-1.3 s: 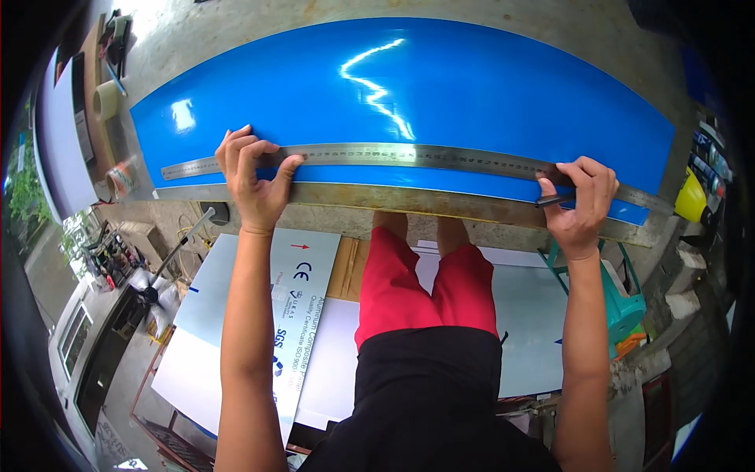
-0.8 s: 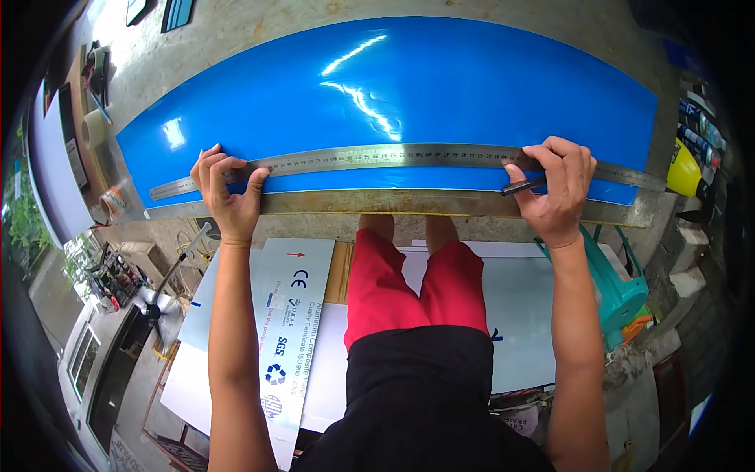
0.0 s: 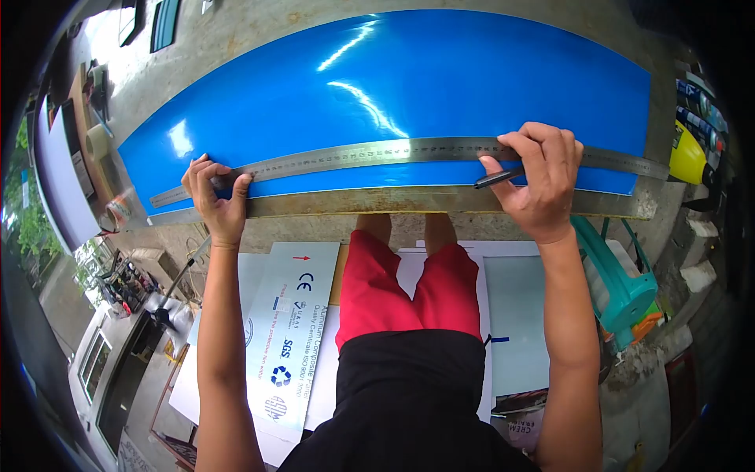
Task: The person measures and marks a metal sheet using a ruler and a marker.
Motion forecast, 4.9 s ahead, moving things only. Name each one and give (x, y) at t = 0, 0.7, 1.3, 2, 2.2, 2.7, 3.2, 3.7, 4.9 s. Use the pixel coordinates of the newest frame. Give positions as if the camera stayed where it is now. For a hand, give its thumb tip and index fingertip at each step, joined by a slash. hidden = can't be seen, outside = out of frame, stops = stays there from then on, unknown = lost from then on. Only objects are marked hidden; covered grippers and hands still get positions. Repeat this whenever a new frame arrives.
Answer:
long steel ruler: (381, 152) (306, 161) (295, 163) (282, 166) (285, 165) (304, 162) (311, 160) (309, 161) (378, 152)
black marker pen: (503, 176) (506, 175) (505, 177) (507, 176) (506, 177) (506, 176) (506, 175) (506, 175) (481, 108)
left hand: (251, 171)/(226, 170) (256, 173)/(227, 170) (259, 174)/(229, 171) (257, 174)/(229, 170) (256, 173)/(228, 170) (256, 172)/(228, 170) (255, 172)/(227, 171) (255, 172)/(227, 170) (397, 214)/(391, 167)

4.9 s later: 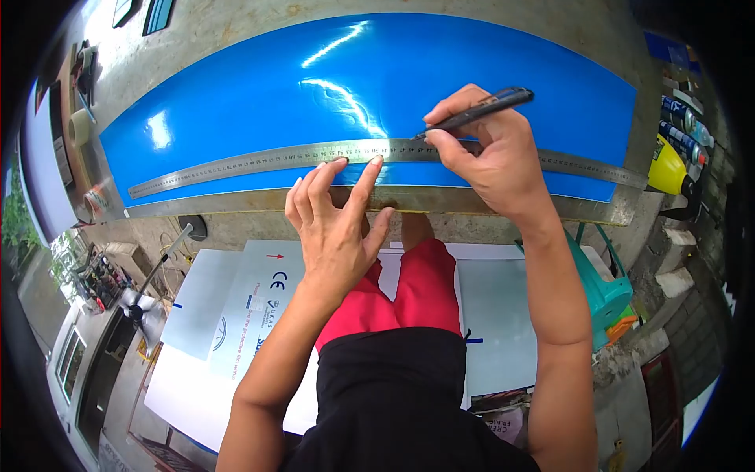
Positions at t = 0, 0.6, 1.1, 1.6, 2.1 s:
black marker pen: (474, 113) (457, 102) stops

